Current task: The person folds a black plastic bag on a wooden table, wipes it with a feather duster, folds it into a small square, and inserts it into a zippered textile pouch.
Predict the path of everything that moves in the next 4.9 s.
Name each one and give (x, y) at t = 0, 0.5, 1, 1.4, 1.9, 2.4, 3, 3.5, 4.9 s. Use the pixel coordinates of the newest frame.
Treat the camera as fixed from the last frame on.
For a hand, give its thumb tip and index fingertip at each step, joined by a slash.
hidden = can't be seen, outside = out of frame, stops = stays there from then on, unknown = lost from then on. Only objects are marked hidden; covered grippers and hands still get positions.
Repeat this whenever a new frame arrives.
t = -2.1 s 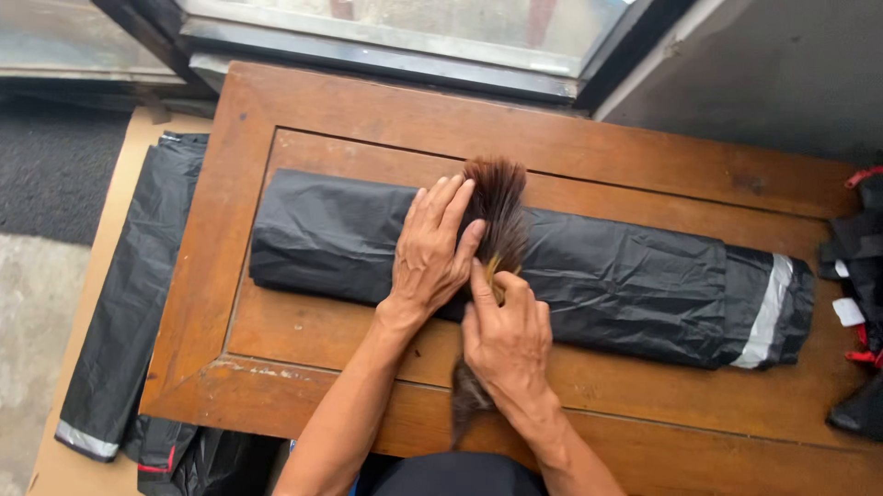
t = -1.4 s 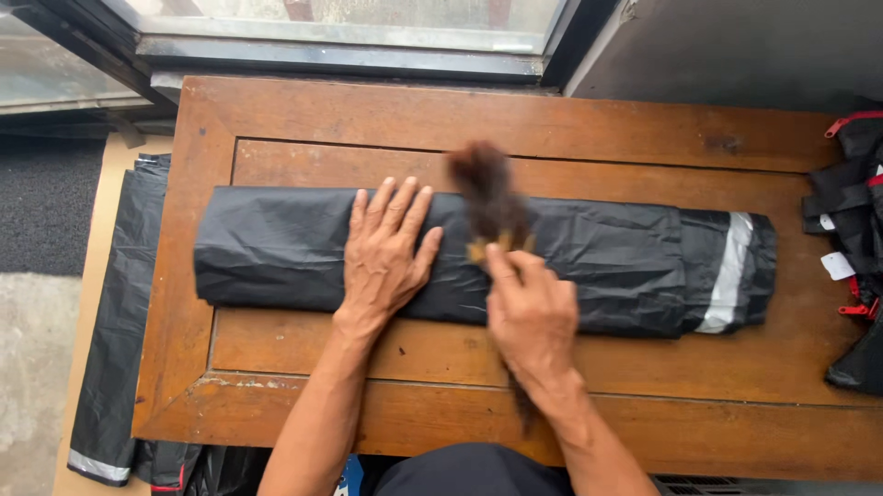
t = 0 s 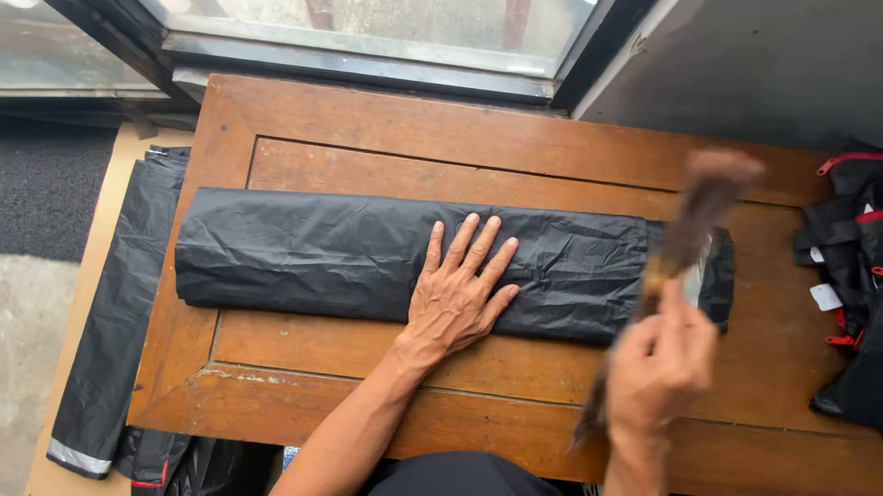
black folded plastic bag with a silver stripe: (453, 262) (396, 256) (410, 258) (430, 259) (430, 260) (479, 252) (479, 248) (482, 248) (487, 245)
brown and yellow feather duster: (657, 289) (601, 306) (591, 309) (637, 304) (586, 300) (606, 283) (590, 274) (637, 278) (509, 285)
left hand: (517, 286)/(516, 240) (464, 271)/(463, 225) (554, 286)/(544, 221) (585, 303)/(570, 225) (529, 294)/(516, 223) (506, 253)/(494, 196) (499, 241)/(498, 193) (501, 242)/(502, 194) (504, 242)/(497, 182)
right hand: (662, 318)/(668, 283) (606, 346)/(616, 300) (597, 337)/(602, 291) (632, 332)/(651, 291) (584, 335)/(598, 290) (592, 307)/(603, 266) (582, 299)/(589, 263) (624, 299)/(635, 269) (516, 311)/(516, 269)

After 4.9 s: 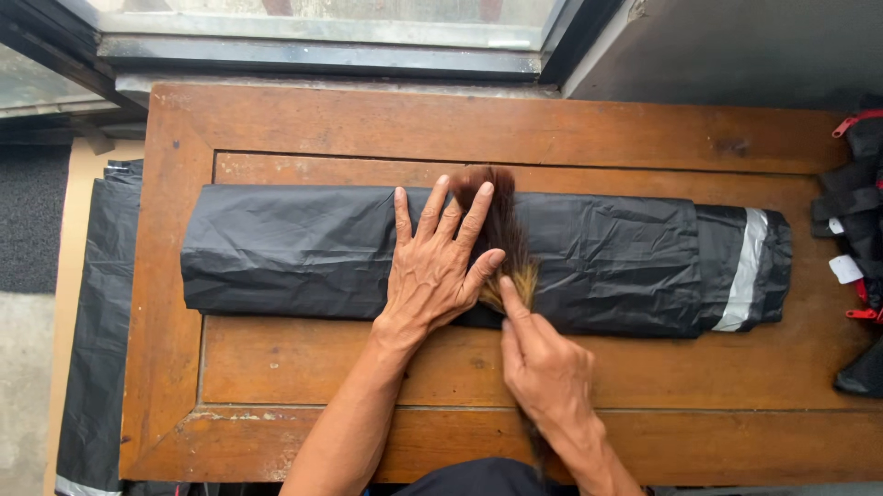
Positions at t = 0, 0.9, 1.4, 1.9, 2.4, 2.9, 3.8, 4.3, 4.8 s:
black folded plastic bag with a silver stripe: (483, 259) (479, 258) (471, 261) (436, 282) (398, 285) (337, 288) (552, 260) (561, 268) (571, 272)
brown and yellow feather duster: (510, 296) (656, 262) (587, 263) (429, 251) (371, 236) (278, 180) (339, 306) (390, 285) (411, 276)
left hand: (502, 254)/(487, 188) (504, 253)/(485, 189) (498, 250)/(475, 186) (456, 264)/(428, 199) (471, 314)/(435, 236) (370, 257)/(336, 198) (316, 218)/(330, 202) (291, 212)/(310, 184) (273, 216)/(301, 180)
right hand: (520, 323)/(517, 278) (638, 277)/(657, 239) (532, 359)/(583, 303) (504, 334)/(487, 286) (454, 209)/(442, 201) (392, 226)/(347, 183) (395, 370)/(383, 317) (418, 356)/(417, 300) (437, 344)/(442, 291)

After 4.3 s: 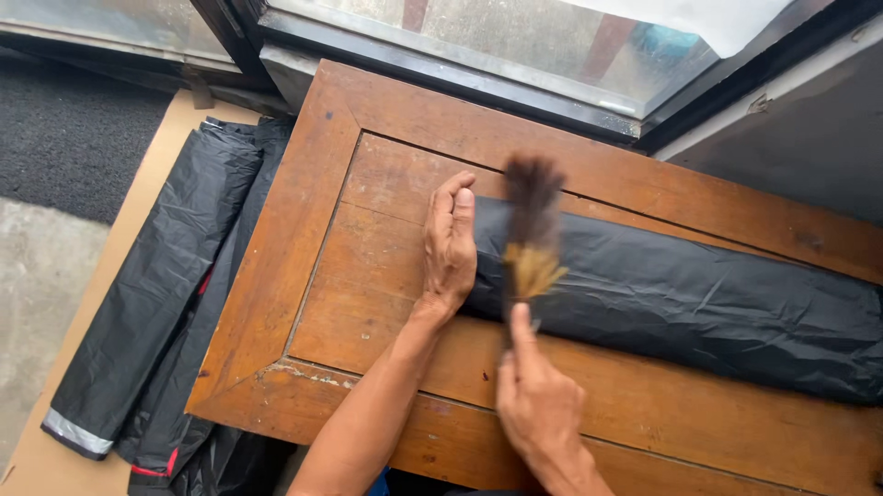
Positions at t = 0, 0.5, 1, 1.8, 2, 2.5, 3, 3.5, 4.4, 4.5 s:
black folded plastic bag with a silver stripe: (711, 300) (712, 308) (713, 305) (713, 307) (695, 303) (702, 305) (573, 280) (550, 276) (559, 267) (550, 267)
brown and yellow feather duster: (527, 282) (563, 277) (599, 279) (520, 290) (536, 281) (621, 307) (704, 324) (857, 371) stops
left hand: (458, 195)/(468, 177) (441, 195)/(459, 173) (471, 203)/(462, 167) (509, 231)/(502, 198) (492, 221)/(487, 183) (562, 269)/(562, 222) (499, 280)/(499, 225) (546, 354)/(562, 287) (560, 340)/(573, 289) (561, 340)/(573, 288)
right hand: (510, 360)/(522, 307) (543, 351)/(556, 302) (563, 355)/(580, 306) (503, 364)/(513, 312) (541, 359)/(544, 304) (589, 380)/(607, 330) (669, 392)/(685, 348) (776, 409)/(807, 387) (683, 360)/(699, 350) (693, 357)/(710, 353)

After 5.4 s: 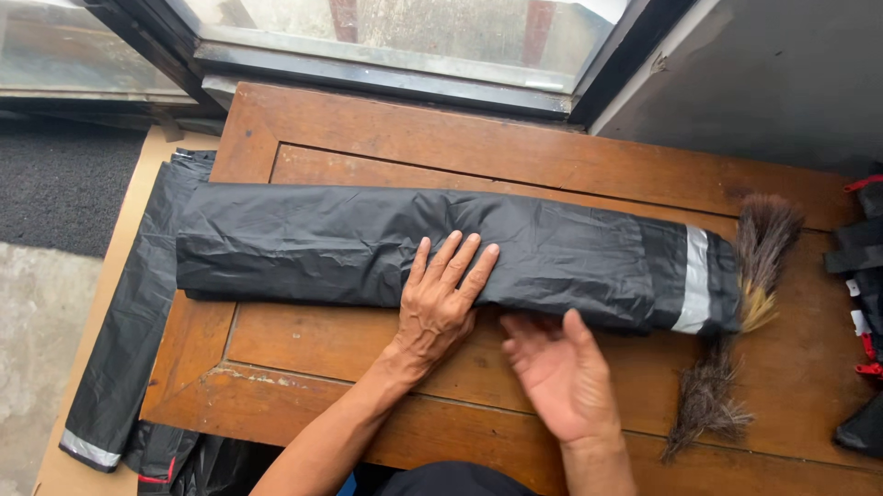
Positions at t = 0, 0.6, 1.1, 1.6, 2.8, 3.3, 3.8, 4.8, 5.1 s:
black folded plastic bag with a silver stripe: (455, 252) (495, 269) (380, 257) (367, 272) (454, 286) (453, 280) stops
brown and yellow feather duster: (745, 317) (745, 317) (745, 317) (745, 317) (745, 317) (737, 314) (489, 338) (598, 290) (642, 289)
left hand: (466, 281)/(494, 250) (521, 345)/(507, 273) (353, 229)/(407, 212) (380, 252)/(349, 229) (502, 260)/(493, 223) (462, 247)/(478, 217) (447, 248)/(467, 219) stops
right hand: (573, 313)/(542, 301) (640, 303)/(641, 278) (450, 312)/(424, 262) (420, 339)/(429, 269) (512, 288)/(515, 246) (689, 369)/(731, 337) (510, 412)/(508, 356) (588, 358)/(599, 317) (625, 322)/(638, 294)

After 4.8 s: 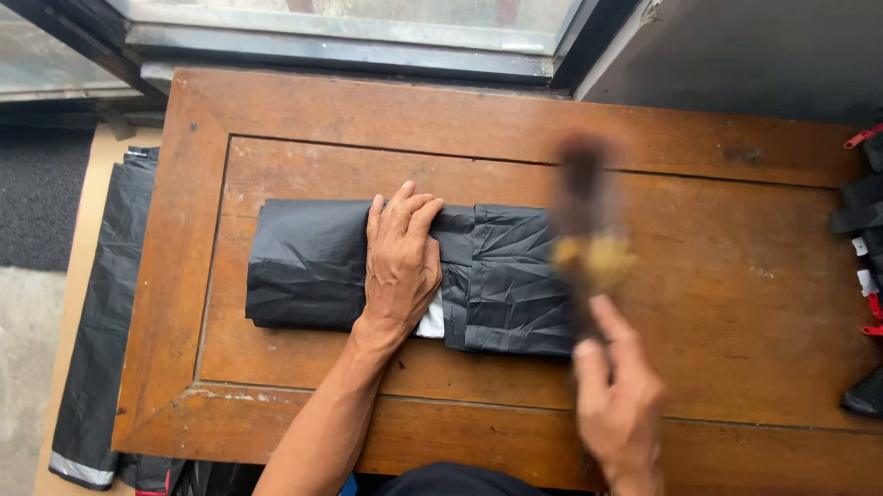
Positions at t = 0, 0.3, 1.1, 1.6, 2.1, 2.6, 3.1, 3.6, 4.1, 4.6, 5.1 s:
black folded plastic bag with a silver stripe: (428, 274) (428, 274) (409, 267) (409, 265) (400, 269) (397, 276) (398, 275) (403, 272) (417, 268) (498, 257) (506, 282)
brown and yellow feather duster: (590, 276) (638, 271) (631, 254) (631, 254) (643, 276) (458, 283) (426, 224) (431, 224) (427, 224) (492, 146) (619, 189)
left hand: (417, 242)/(439, 205) (419, 242)/(438, 204) (402, 224)/(417, 192) (453, 221)/(459, 196) (459, 232)/(445, 199) (420, 220)/(424, 190) (382, 311)/(363, 276) (291, 333)/(275, 317) (381, 290)/(303, 262) (457, 294)/(486, 244) (488, 324)/(535, 291)
right hand: (584, 350)/(593, 303) (621, 307)/(633, 276) (438, 249)/(467, 194) (494, 248)/(498, 198) (628, 332)/(658, 288) (460, 338)/(461, 275) (415, 257)/(434, 209) (418, 258)/(442, 209) (422, 266)/(435, 209) (509, 222)/(522, 184) (602, 207)/(600, 206)

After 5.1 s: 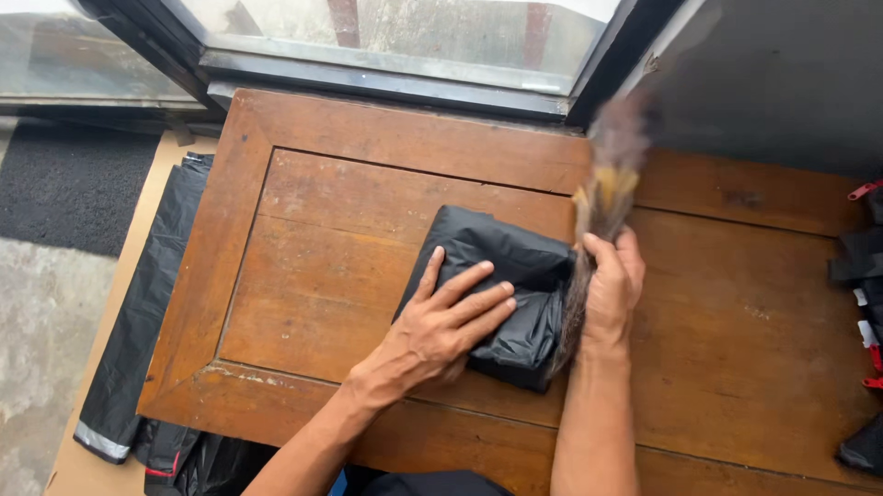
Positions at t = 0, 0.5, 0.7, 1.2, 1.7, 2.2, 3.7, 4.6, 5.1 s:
black folded plastic bag with a silver stripe: (490, 293) (479, 305) (478, 303) (467, 305) (477, 308) (481, 305) (459, 299) (457, 304) (475, 304)
brown and yellow feather duster: (603, 220) (609, 203) (589, 261) (547, 297) (494, 274) (506, 280) (544, 333) (513, 304) (515, 303)
left hand: (471, 331)/(514, 303) (521, 350)/(506, 327) (519, 357)/(507, 316) (481, 241)/(481, 236) (480, 254)/(464, 253) (476, 260)/(468, 233) (489, 325)/(447, 211) (502, 333)/(456, 223) (484, 329)/(447, 251)
right hand: (588, 235)/(587, 235) (581, 242)/(595, 216) (571, 300)/(592, 270) (529, 319)/(555, 301) (510, 301)/(518, 261) (508, 309)/(521, 265) (541, 356)/(551, 302) (507, 321)/(516, 270) (516, 319)/(520, 269)

